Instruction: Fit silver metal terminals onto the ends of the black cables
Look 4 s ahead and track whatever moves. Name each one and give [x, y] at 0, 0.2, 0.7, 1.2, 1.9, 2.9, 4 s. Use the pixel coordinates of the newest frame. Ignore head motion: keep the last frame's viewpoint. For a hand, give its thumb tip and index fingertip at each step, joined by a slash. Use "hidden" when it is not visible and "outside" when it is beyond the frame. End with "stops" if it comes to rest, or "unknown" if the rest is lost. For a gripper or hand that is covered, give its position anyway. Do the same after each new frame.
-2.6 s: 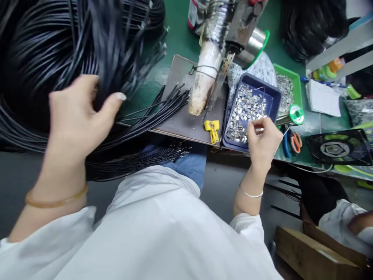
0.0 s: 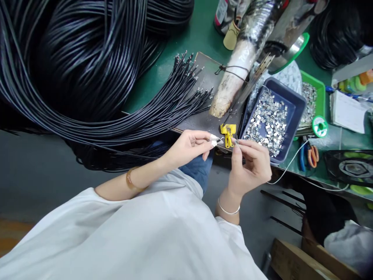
single black cable: [204, 141] [204, 142] [208, 147] [205, 138] [205, 139] [205, 128] [203, 129]
silver metal terminal: [234, 141] [225, 141] [227, 146] [222, 138] [222, 141] [224, 129] [223, 128]
silver solder wire: [288, 166] [288, 164] [288, 164] [288, 158] [285, 156] [283, 152] [284, 148]
left hand: [219, 144]/[219, 145] [221, 147]/[222, 146] [222, 150]/[223, 150] [223, 142]/[219, 146] [222, 146]/[217, 146] [219, 130]/[220, 133] [218, 131]/[218, 134]
right hand: [233, 147]/[236, 146] [228, 144]/[227, 142] [227, 146]/[226, 147] [235, 147]/[236, 146] [231, 149]/[233, 149] [224, 142]/[225, 141] [222, 140]/[224, 140]

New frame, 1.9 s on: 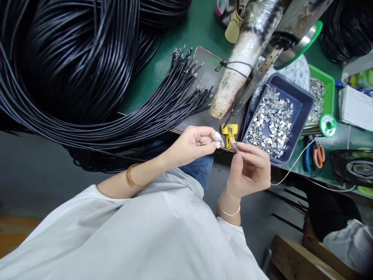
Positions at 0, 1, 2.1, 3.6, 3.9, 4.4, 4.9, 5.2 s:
single black cable: [205, 141] [205, 129] [203, 131] [204, 134] [202, 139] [201, 143] [201, 138] [203, 135]
silver metal terminal: [223, 143] [225, 131] [224, 130] [224, 131] [224, 138] [219, 140] [221, 134] [224, 133]
silver solder wire: [293, 166] [291, 163] [292, 161] [292, 157] [290, 158] [286, 163] [295, 148] [290, 162]
left hand: [223, 149]/[218, 149] [220, 132]/[221, 135] [218, 133]/[219, 135] [218, 134]/[219, 138] [221, 142]/[218, 145] [214, 144]/[219, 149] [217, 139]/[218, 142] [221, 135]/[220, 141]
right hand: [232, 152]/[235, 152] [225, 143]/[226, 143] [223, 141]/[225, 143] [225, 140]/[227, 138] [229, 141]/[232, 141] [218, 146]/[218, 148] [247, 149]/[258, 144] [222, 144]/[225, 142]

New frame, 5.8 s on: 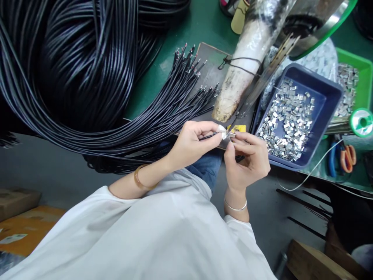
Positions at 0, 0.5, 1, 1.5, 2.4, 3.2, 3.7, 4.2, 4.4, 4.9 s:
single black cable: [208, 136] [209, 135] [207, 159] hidden hidden hidden hidden hidden hidden hidden
single black cable: hidden hidden hidden hidden [207, 146] [210, 152] [205, 141] [208, 135] stops
silver metal terminal: [231, 135] [232, 133] [224, 163] hidden hidden hidden hidden hidden hidden hidden
silver metal terminal: hidden hidden hidden hidden [243, 145] [229, 150] [226, 145] [228, 136] [228, 135] [230, 132]
silver solder wire: [314, 170] [315, 172] [325, 160] [328, 151] [311, 181] [311, 180] [309, 180] [308, 177] stops
left hand: [226, 136]/[227, 140] [227, 136]/[227, 139] [218, 161]/[218, 165] [199, 118]/[201, 114] [227, 150]/[222, 151] [228, 154]/[223, 160] [227, 150]/[221, 149] [227, 140]/[226, 142] [226, 138]/[227, 139] [224, 134]/[228, 137]
right hand: [228, 143]/[231, 144] [229, 140]/[231, 140] [281, 170]/[298, 168] [277, 126]/[285, 129] [246, 151]/[246, 152] [231, 151]/[230, 153] [233, 153]/[234, 152] [229, 146]/[230, 149] [230, 143]/[232, 143] [229, 142]/[230, 145]

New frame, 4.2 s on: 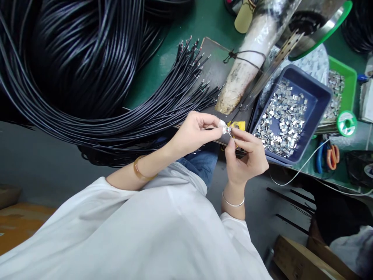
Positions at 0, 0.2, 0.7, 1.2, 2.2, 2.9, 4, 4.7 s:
single black cable: [210, 128] [211, 127] [210, 127] [209, 128] [208, 131] [208, 130] [210, 141] [209, 131]
silver metal terminal: [229, 129] [229, 128] [230, 127] [229, 128] [228, 131] [228, 129] [226, 139] [231, 131]
left hand: [228, 133]/[227, 135] [228, 130]/[228, 132] [226, 127]/[229, 130] [229, 128]/[228, 130] [230, 133]/[225, 135] [228, 127]/[227, 131] [222, 140]/[225, 142] [228, 131]/[229, 133]

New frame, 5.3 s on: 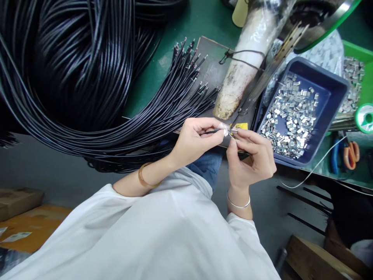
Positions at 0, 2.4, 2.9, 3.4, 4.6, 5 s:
single black cable: [210, 131] [204, 137] [204, 137] [204, 137] [202, 138] [207, 139]
silver metal terminal: [233, 131] [221, 133] [221, 133] [221, 133] [217, 137] [219, 138]
silver metal terminal: hidden hidden hidden hidden [286, 134] [297, 135]
silver solder wire: [316, 166] [314, 166] [314, 166] [314, 166] [339, 140] [343, 140]

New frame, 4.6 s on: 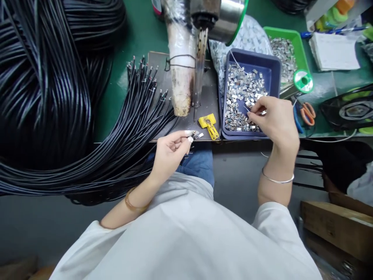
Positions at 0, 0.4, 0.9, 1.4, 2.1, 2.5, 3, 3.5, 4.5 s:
single black cable: [182, 138] [178, 138] [181, 141] [187, 147] [178, 146] [179, 142] [177, 139] [178, 133] [178, 130]
silver metal terminal: [249, 114] [251, 111] [200, 135] [198, 140] [197, 141] [197, 136] [197, 134] [195, 127] [196, 123]
silver solder wire: [293, 105] [293, 104] [282, 127] [281, 129] [279, 132] [280, 130] [280, 131] [281, 127] [280, 126]
left hand: [197, 141]/[198, 137] [190, 140]/[188, 137] [200, 142]/[193, 143] [195, 146]/[197, 148] [198, 146]/[194, 144] [195, 141]/[193, 142] [195, 135]/[195, 136] [195, 130]/[195, 131] [196, 126]/[195, 124]
right hand: [248, 113]/[252, 116] [249, 114]/[250, 118] [205, 140]/[202, 140] [201, 144]/[199, 143] [204, 147]/[203, 146] [201, 144]/[198, 141] [208, 141]/[211, 139] [200, 139]/[200, 142] [201, 134]/[200, 136]

